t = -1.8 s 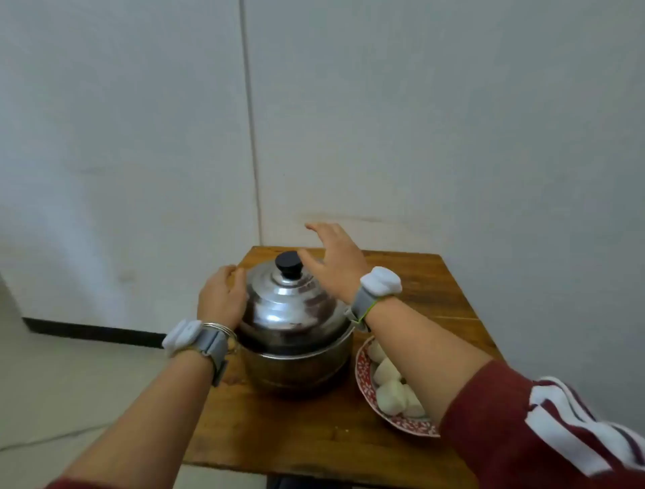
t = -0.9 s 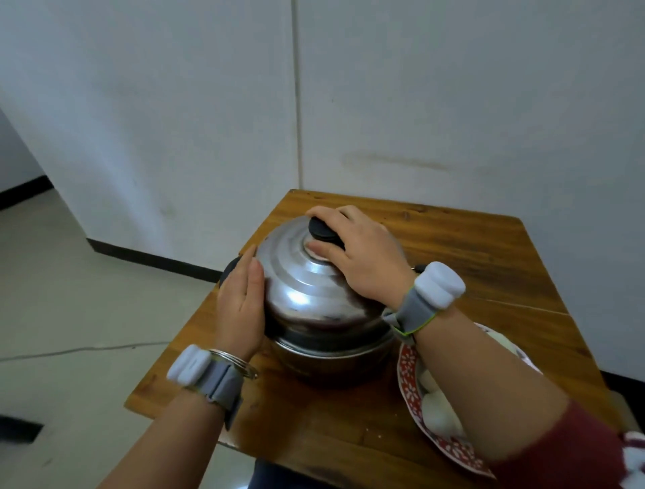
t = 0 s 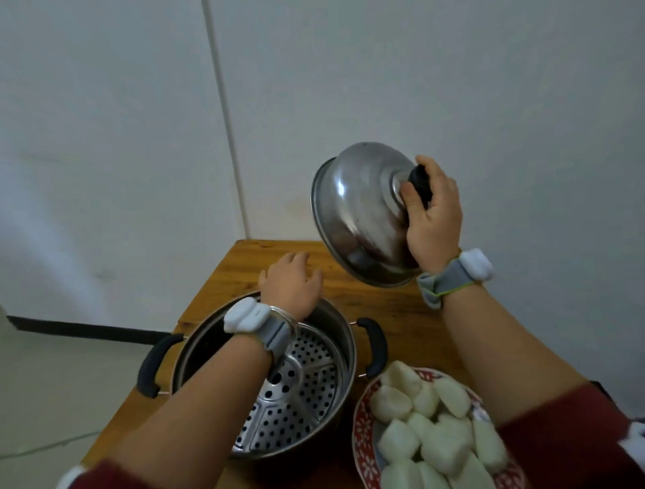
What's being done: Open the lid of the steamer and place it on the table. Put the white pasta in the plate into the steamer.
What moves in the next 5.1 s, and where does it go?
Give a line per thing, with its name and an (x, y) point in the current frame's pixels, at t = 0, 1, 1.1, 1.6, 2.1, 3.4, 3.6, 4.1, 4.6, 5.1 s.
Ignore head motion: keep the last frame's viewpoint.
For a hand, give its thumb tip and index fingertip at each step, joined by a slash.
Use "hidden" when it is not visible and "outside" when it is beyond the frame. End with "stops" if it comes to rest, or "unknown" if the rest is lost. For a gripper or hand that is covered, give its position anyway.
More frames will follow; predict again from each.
steel steamer lid with black knob: (365, 214) (380, 286) (382, 287) (391, 286) stops
white steamed bun: (400, 477) (400, 477) (400, 477) (400, 477) (406, 446) (277, 403) (273, 421) (271, 430) (274, 436) (274, 439)
white steamed bun: (444, 449) (444, 449) (444, 449) (444, 449) (447, 447) (328, 366) (314, 384) (318, 399) (311, 418) (313, 423)
left hand: (322, 265)/(308, 250) (349, 293)/(347, 297) (349, 294)/(346, 296) (362, 301)/(346, 275) (437, 466)/(432, 444) (295, 428)/(294, 371) (283, 437)/(288, 386) (281, 444)/(276, 404) (284, 453)/(280, 419) (284, 452)/(280, 421)
right hand: (406, 185)/(418, 162) (382, 260)/(388, 246) (382, 261)/(390, 243) (429, 307)/(427, 288) (429, 441)/(434, 405) (313, 388)/(303, 329) (311, 400)/(286, 352) (321, 421)/(322, 383) (320, 432)/(292, 409) (318, 433)/(294, 415)

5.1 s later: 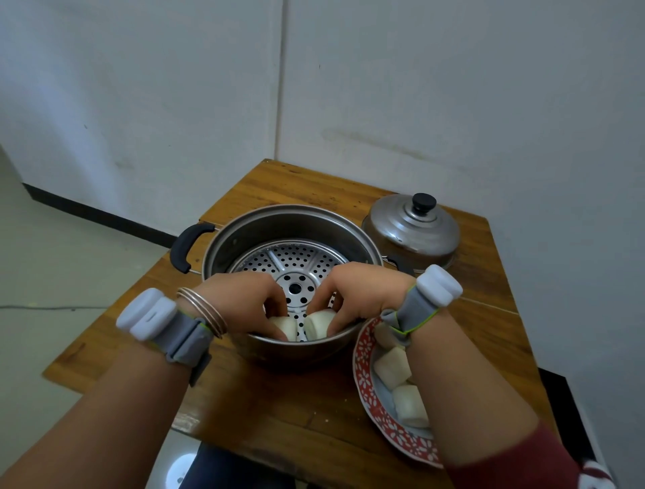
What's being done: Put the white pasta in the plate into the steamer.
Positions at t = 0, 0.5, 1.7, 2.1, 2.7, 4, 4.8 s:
white steamed bun: (410, 404) (410, 404) (411, 382) (418, 338) (314, 279) (257, 310) (257, 308)
white steamed bun: (452, 412) (452, 412) (452, 412) (422, 398) (431, 342) (349, 296) (352, 297)
left hand: (291, 340)/(289, 317) (352, 295)/(345, 275) (436, 404)/(435, 354) (440, 365)/(448, 310) (337, 292)/(327, 247) (252, 316)/(282, 296) (247, 311)/(265, 290)
right hand: (325, 333)/(303, 315) (397, 261)/(393, 250) (444, 416)/(439, 396) (403, 408)/(406, 367) (413, 349)/(402, 318) (329, 293)/(318, 280) (333, 294)/(359, 281)

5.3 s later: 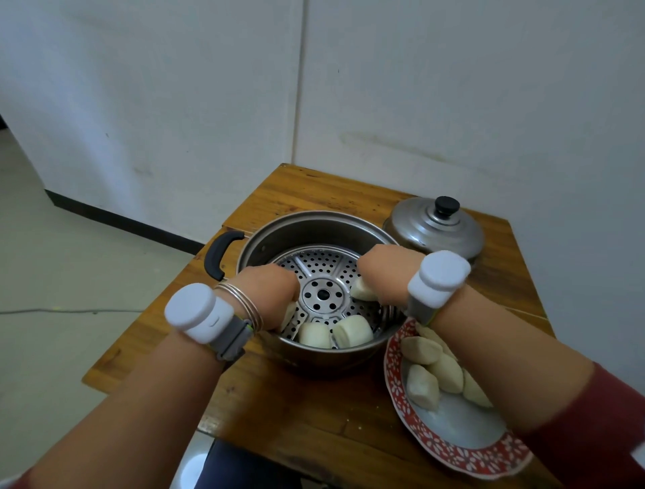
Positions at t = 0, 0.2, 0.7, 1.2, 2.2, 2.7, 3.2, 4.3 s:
white steamed bun: (364, 289) (368, 298) (373, 307) (375, 314) (376, 316) (375, 310) stops
white steamed bun: (422, 387) (422, 387) (422, 387) (422, 387) (422, 387) (422, 387) (441, 395) (344, 241)
white steamed bun: (511, 389) (511, 389) (511, 389) (511, 389) (511, 389) (511, 389) (511, 391) (428, 245)
left hand: (276, 315)/(294, 296) (276, 317)/(291, 299) (279, 319)/(295, 299) (286, 332)/(311, 312) (284, 327)/(310, 313) (315, 287)/(338, 265) (449, 398)/(445, 380) (360, 234)/(360, 214)
right hand: (375, 283)/(383, 289) (379, 297)/(394, 295) (358, 304)/(393, 288) (362, 309)/(352, 291) (361, 310)/(359, 294) (426, 247)/(422, 234) (490, 398)/(497, 364) (426, 233)/(417, 206)

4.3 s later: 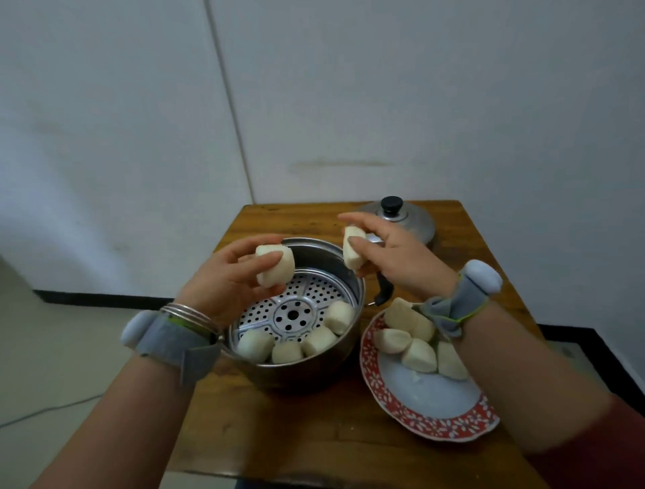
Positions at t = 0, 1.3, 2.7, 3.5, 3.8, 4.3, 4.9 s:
white steamed bun: (274, 264) (246, 315) (240, 323) stops
white steamed bun: (354, 247) (324, 288) (332, 292) stops
white steamed bun: (392, 341) (392, 341) hidden (401, 351) (416, 334) (327, 282) (258, 284)
white steamed bun: (451, 360) (451, 360) (451, 360) (449, 368) (454, 357) (398, 261) (296, 272)
left hand: (284, 255)/(287, 238) (246, 309)/(251, 297) (403, 348)/(402, 336) (404, 356)/(404, 333) (428, 344)/(436, 309) (346, 306)/(345, 265) (259, 287)/(270, 263)
right hand: (348, 237)/(337, 217) (324, 291)/(312, 281) (441, 299)/(436, 293) (435, 366)/(444, 342) (445, 357)/(443, 329) (401, 278)/(381, 234) (302, 263)/(277, 254)

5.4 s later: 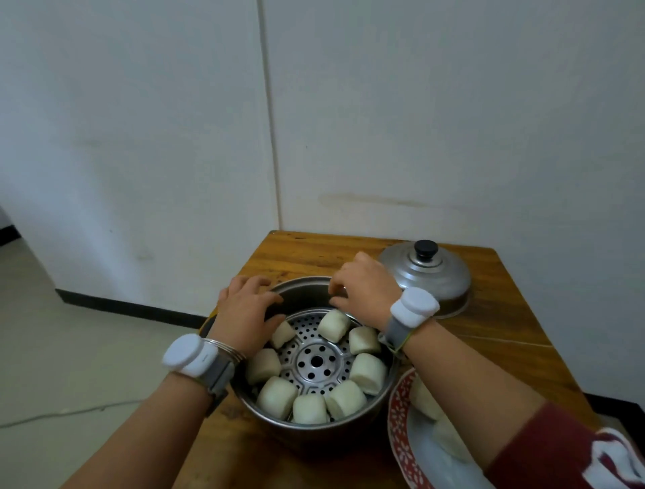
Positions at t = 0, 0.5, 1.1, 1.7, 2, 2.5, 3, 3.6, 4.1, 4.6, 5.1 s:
white steamed bun: (425, 398) (425, 398) (425, 398) (425, 398) (425, 398) hidden hidden (462, 356) (281, 307) (265, 320) (266, 321)
white steamed bun: (510, 421) (510, 421) (510, 421) (510, 421) (510, 421) (510, 421) (500, 418) (499, 346) (344, 290) (307, 322) (307, 317)
left hand: (287, 311)/(286, 291) (291, 334)/(271, 311) (293, 333)/(271, 308) (294, 332)/(273, 308) (301, 316)/(286, 294) (456, 417)/(466, 388) (439, 394)/(438, 385) (468, 364)/(472, 323) (304, 316)/(284, 283) (286, 323)/(264, 298) (285, 320)/(264, 297)
right hand: (328, 295)/(328, 288) (331, 316)/(330, 305) (330, 315)/(333, 303) (327, 318)/(334, 304) (369, 282)/(357, 275) (486, 391)/(479, 359) (476, 428)/(475, 384) (477, 362)/(478, 312) (341, 306)/(336, 265) (309, 318)/(306, 308) (307, 320)/(302, 301)

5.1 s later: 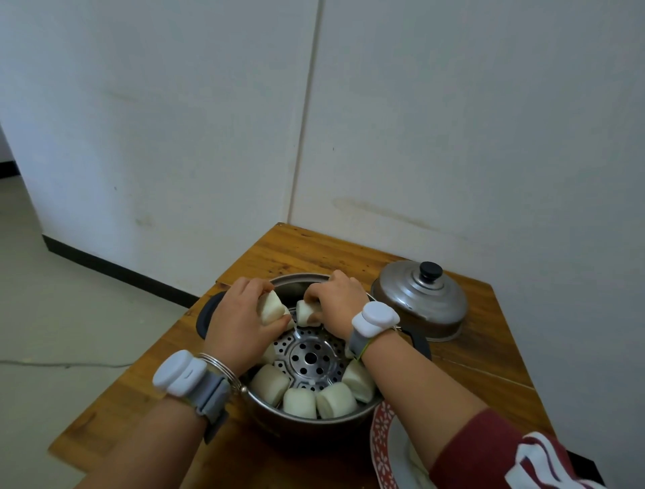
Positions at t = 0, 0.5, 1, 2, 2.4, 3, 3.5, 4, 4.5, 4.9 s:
white steamed bun: (272, 308) (279, 303) (307, 345) (299, 347) (298, 345) (300, 345) (300, 345) (300, 345) hidden hidden
white steamed bun: (425, 454) (425, 454) (425, 454) (425, 454) (425, 454) (425, 454) (436, 455) (477, 426) (331, 337) (307, 365)
white steamed bun: (436, 419) (436, 419) (436, 419) (436, 419) (436, 419) (436, 419) (446, 419) (498, 387) (432, 284) (341, 324)
left hand: (291, 311)/(274, 284) (294, 314)/(290, 278) (313, 329)/(313, 315) (299, 362)/(313, 325) (304, 348)/(316, 317) (449, 418)/(449, 389) (454, 476)/(437, 436) (504, 455)/(506, 406) (358, 365)/(350, 328) (325, 385)/(324, 350)
right hand: (307, 315)/(305, 296) (359, 293)/(341, 295) (358, 291)/(345, 292) (356, 292)/(346, 290) (356, 296)/(346, 296) (464, 367)/(455, 354) (457, 431)/(445, 397) (494, 405)/(503, 375) (422, 301)/(429, 265) (354, 330)/(336, 308)

